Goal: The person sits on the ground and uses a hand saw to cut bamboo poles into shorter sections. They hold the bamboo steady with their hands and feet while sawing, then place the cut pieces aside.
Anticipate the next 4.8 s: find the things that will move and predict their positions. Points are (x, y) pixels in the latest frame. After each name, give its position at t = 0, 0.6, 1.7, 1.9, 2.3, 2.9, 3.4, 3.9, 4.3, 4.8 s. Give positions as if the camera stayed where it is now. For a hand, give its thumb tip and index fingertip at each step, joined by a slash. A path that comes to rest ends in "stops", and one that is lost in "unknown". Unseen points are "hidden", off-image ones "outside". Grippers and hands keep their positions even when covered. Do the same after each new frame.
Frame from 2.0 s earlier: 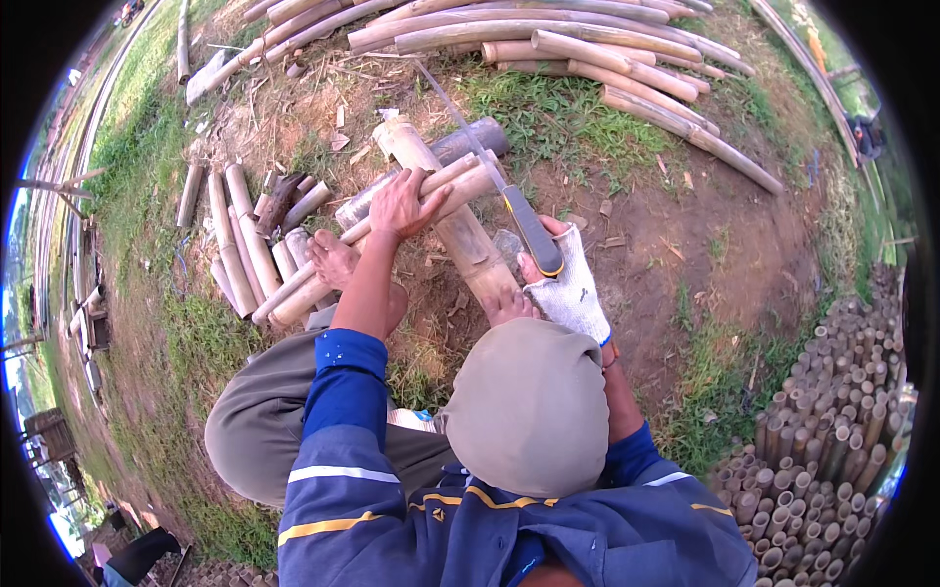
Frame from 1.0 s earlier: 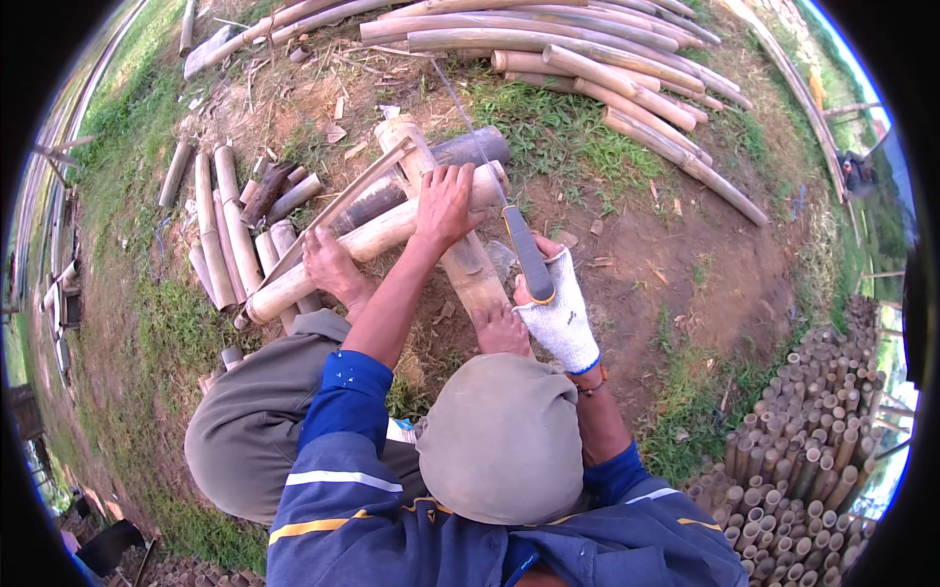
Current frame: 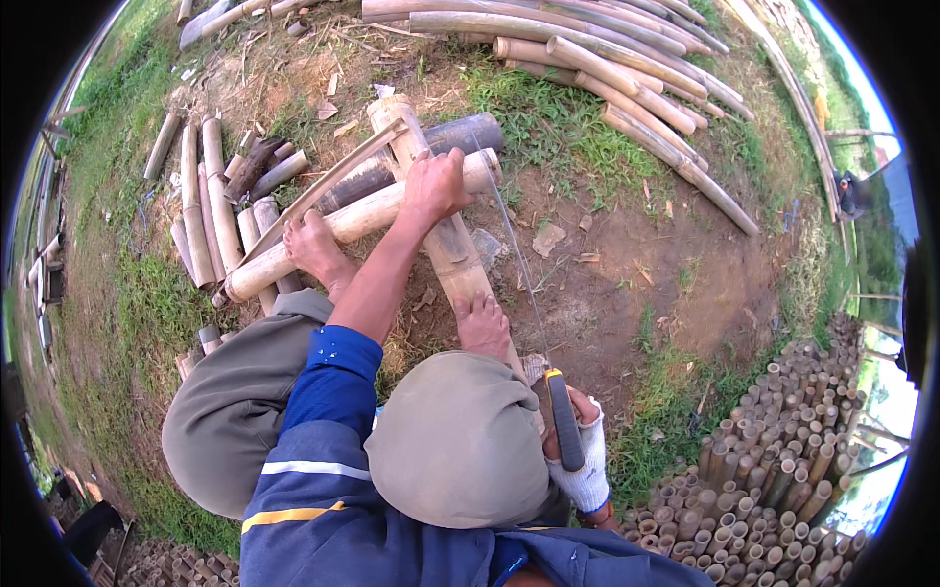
hand saw with gray and yellow handle: (540, 335) (543, 333) (502, 219) (528, 313) (502, 198) (518, 182) (539, 277) (534, 289) (478, 128) (528, 242)
thick pale bamboo pole: (361, 219) (363, 215) (360, 213) (365, 212) (384, 205) (391, 205) (384, 204) (386, 208) (365, 196) (382, 209)
left hand: (469, 193)/(455, 166) (472, 193)/(456, 169) (470, 183)/(453, 157) (473, 193)/(453, 169) (467, 185)/(449, 153) (466, 181)/(455, 149) (464, 184)/(443, 154) (469, 187)/(449, 156) (441, 162)/(432, 142) (471, 192)/(453, 166)
right hand: (541, 425)/(562, 385) (547, 426)/(566, 385) (507, 306)/(529, 254) (535, 412)/(558, 371) (494, 309)/(525, 249) (495, 303)/(523, 234) (519, 397)/(541, 331) (521, 401)/(537, 346) (458, 221)/(482, 168) (515, 361)/(541, 297)

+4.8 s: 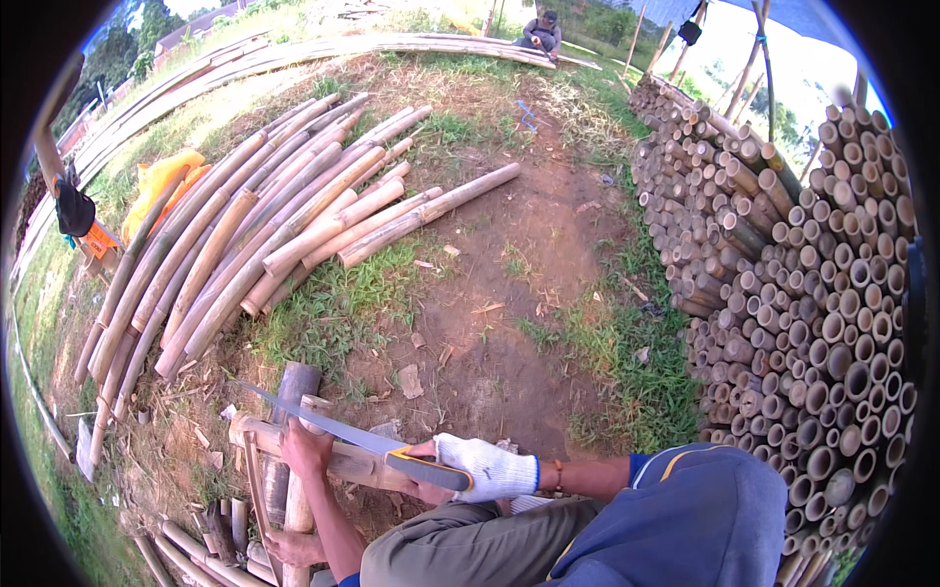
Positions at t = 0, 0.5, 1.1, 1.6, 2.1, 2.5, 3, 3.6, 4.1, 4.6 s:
hand saw with gray and yellow handle: (364, 439) (411, 459) (408, 458) (400, 454) (315, 419) (311, 420) (307, 421) (308, 421) (312, 418) (316, 422)
left hand: (331, 428)/(305, 427) (330, 425)/(300, 425) (333, 427)/(302, 426) (332, 428)/(300, 426) (324, 424)/(301, 423) (326, 427)/(300, 424) (312, 430)/(298, 425) (313, 432)/(299, 428) (325, 429)/(306, 424) (320, 420)/(294, 422)
right hand: (448, 495)/(409, 453) (492, 512)/(454, 474) (496, 509)/(459, 470) (488, 509)/(448, 470) (378, 468)/(349, 426) (381, 472)/(346, 434) (368, 475)/(337, 432) (381, 477)/(348, 432) (371, 477)/(335, 431) (385, 480)/(348, 435)

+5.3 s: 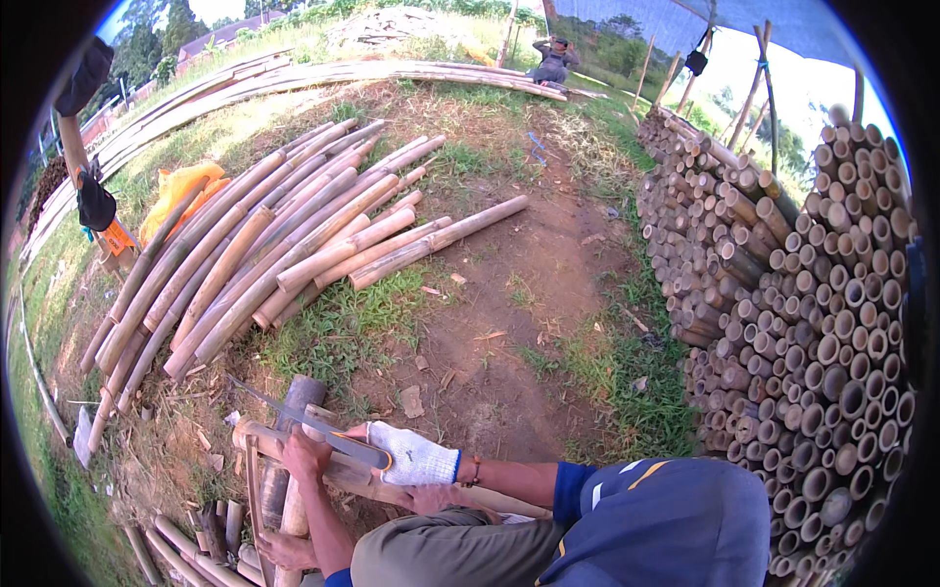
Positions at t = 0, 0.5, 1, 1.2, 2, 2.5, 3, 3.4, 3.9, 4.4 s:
hand saw with gray and yellow handle: (319, 426) (359, 443) (322, 429) stops
right hand: (373, 471)/(347, 428) (425, 494)/(396, 454) (394, 478)/(364, 439) (402, 484)/(375, 444) (446, 487)/(436, 444) (487, 495)/(485, 480) stops

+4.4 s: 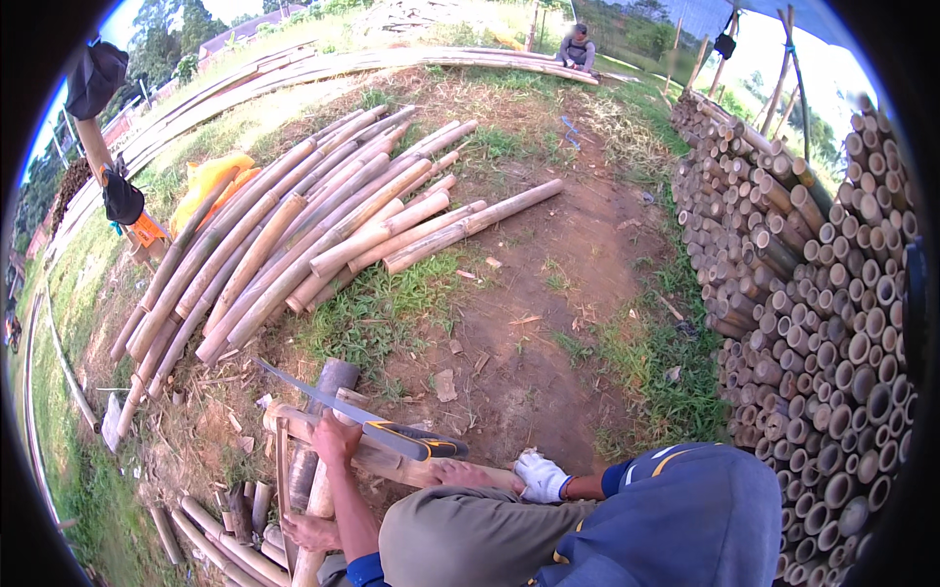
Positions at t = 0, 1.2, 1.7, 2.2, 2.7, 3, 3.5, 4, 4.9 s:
hand saw with gray and yellow handle: (354, 412) (360, 416) (369, 419) (409, 435) (445, 449) (339, 397) (334, 395) (391, 420) (429, 434)
right hand: (514, 485)/(512, 467) (403, 449)/(379, 410) (430, 459)/(402, 423) (484, 470)/(460, 439) (522, 486)/(498, 459) (392, 433)/(368, 404) (388, 432)/(363, 401) (455, 457)/(431, 425) (469, 459)/(447, 432)

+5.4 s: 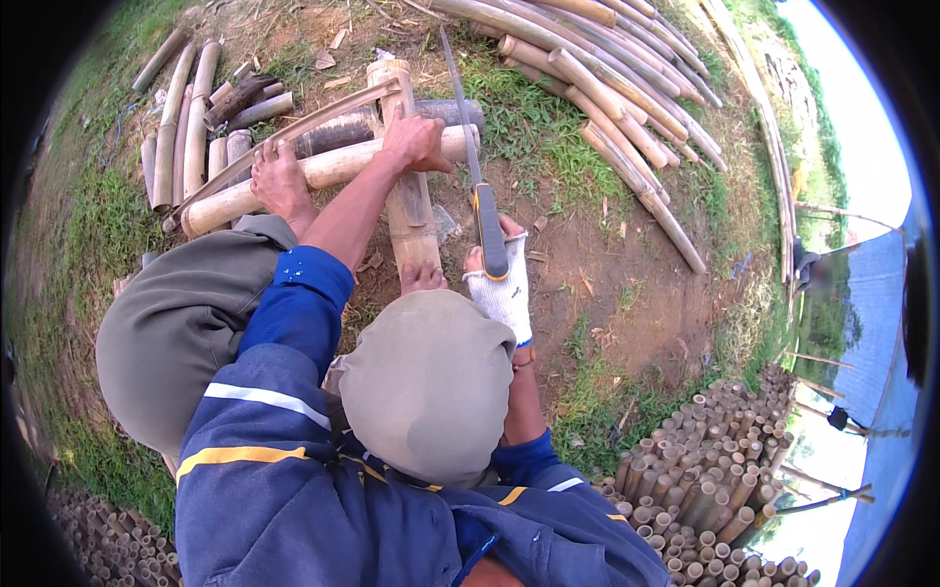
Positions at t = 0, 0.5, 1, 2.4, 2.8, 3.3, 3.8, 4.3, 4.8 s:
hand saw with gray and yellow handle: (474, 170) (480, 157) (475, 127) (487, 244) (467, 113) (462, 107) (480, 218) (486, 274) (458, 119)
right hand: (473, 263)/(495, 225) (488, 241)/(500, 210) (486, 228)/(509, 187) (486, 300)/(499, 265) (472, 210)/(485, 175) (470, 198)/(484, 162) (476, 271)/(492, 236) (484, 301)/(502, 266) (461, 193)/(480, 157)

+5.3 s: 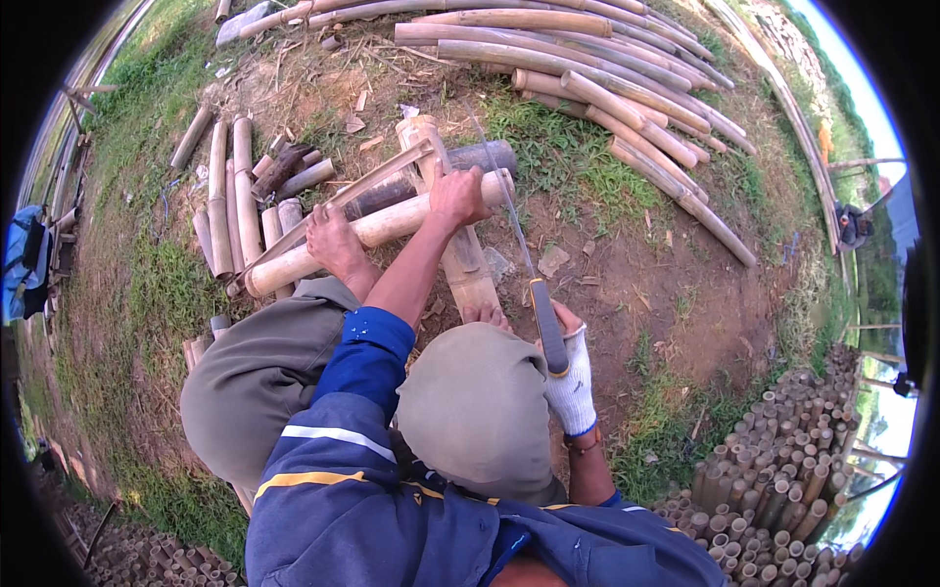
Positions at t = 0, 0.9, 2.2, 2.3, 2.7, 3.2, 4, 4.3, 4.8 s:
hand saw with gray and yellow handle: (529, 261) (526, 245) (508, 187) (501, 183) (530, 267) (550, 331) (511, 195) (544, 292) (510, 219)
right hand: (534, 342)/(552, 297) (538, 320)/(552, 287) (522, 262)/(535, 220) (518, 261)/(530, 218) (540, 342)/(556, 304) (556, 402)/(568, 362) (528, 269)/(540, 228) (550, 368)/(565, 336) (524, 283)/(534, 245)

